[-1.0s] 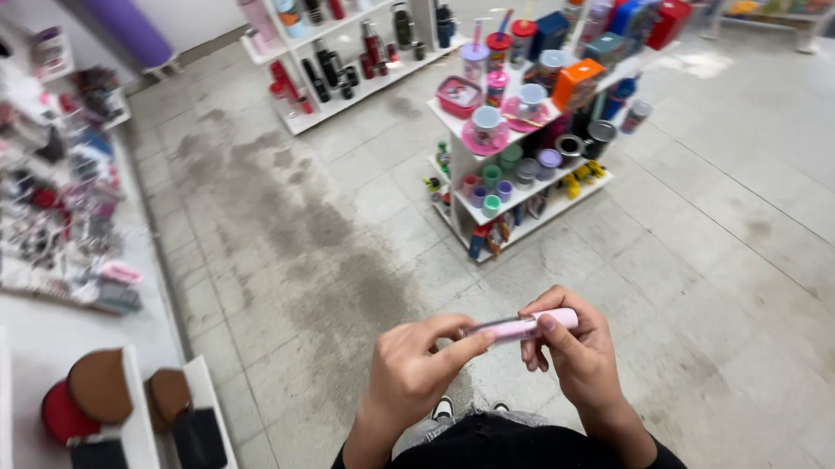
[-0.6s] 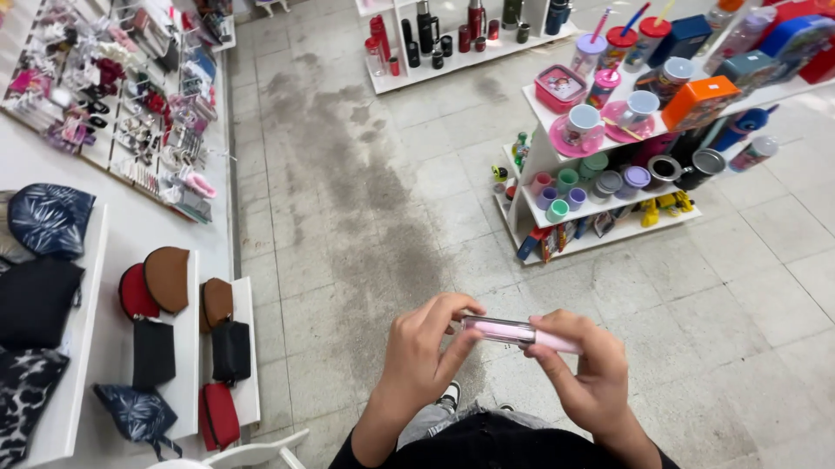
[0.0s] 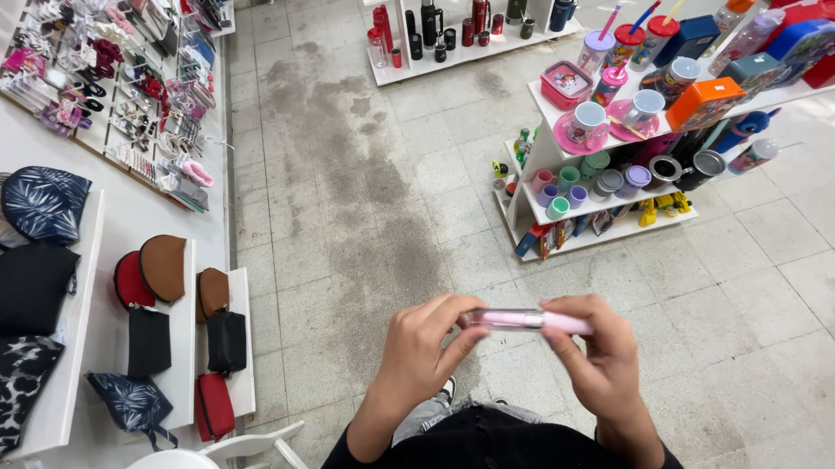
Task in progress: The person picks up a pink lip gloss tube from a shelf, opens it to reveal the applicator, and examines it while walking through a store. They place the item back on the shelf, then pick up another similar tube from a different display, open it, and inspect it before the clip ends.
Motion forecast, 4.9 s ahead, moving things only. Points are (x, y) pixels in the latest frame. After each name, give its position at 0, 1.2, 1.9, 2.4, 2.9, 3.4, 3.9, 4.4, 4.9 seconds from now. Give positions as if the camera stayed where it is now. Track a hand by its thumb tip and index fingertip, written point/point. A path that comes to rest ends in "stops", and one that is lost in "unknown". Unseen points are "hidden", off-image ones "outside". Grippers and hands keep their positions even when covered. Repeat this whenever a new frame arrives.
clear pink lip gloss tube: (502, 319) (511, 342) (523, 346) (510, 339) (483, 309) (478, 321) (480, 327) (483, 330) (481, 319)
pink lip gloss cap with applicator: (566, 324) (577, 350) (586, 346) (623, 340) (669, 335) (607, 346) (633, 410) outside (633, 346)
left hand: (486, 324)/(481, 315) (497, 358)/(483, 327) (519, 371)/(507, 333) (506, 356)/(489, 323) (469, 328)/(462, 311) (467, 344)/(454, 305) (467, 348)/(453, 308) (466, 352)/(455, 311) (466, 335)/(454, 302)
right hand: (546, 330)/(548, 309) (554, 360)/(562, 335) (572, 352)/(568, 331) (628, 344)/(617, 327) (680, 338)/(665, 336) (629, 364)/(603, 320) (704, 424)/(599, 398) outside (669, 364)/(640, 329)

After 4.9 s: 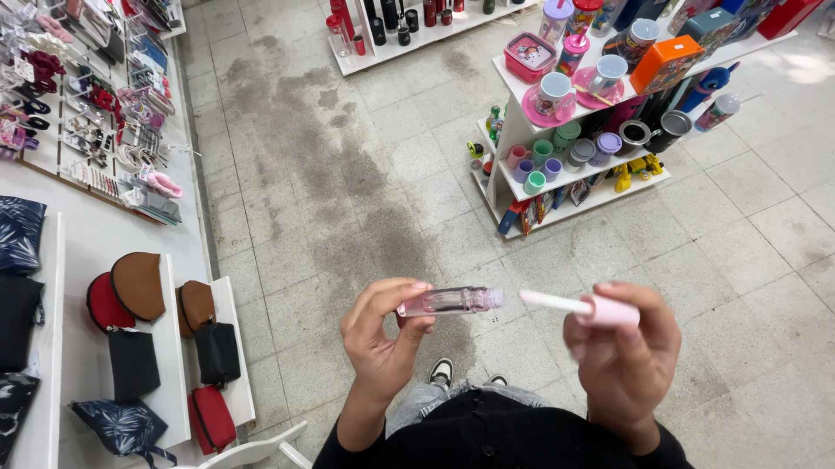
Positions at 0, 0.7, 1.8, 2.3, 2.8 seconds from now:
clear pink lip gloss tube: (449, 302) (461, 300) (480, 320) stops
pink lip gloss cap with applicator: (599, 310) (602, 292) (534, 309) (534, 324) (544, 317)
left hand: (435, 320)/(421, 288) (447, 314)/(437, 291) (473, 340)/(469, 313) (458, 318)/(450, 302) (450, 332)/(457, 293)
right hand: (634, 324)/(604, 293) (640, 294)/(603, 277) (522, 304)/(509, 313) (510, 333)/(510, 309) (524, 328)/(519, 305)

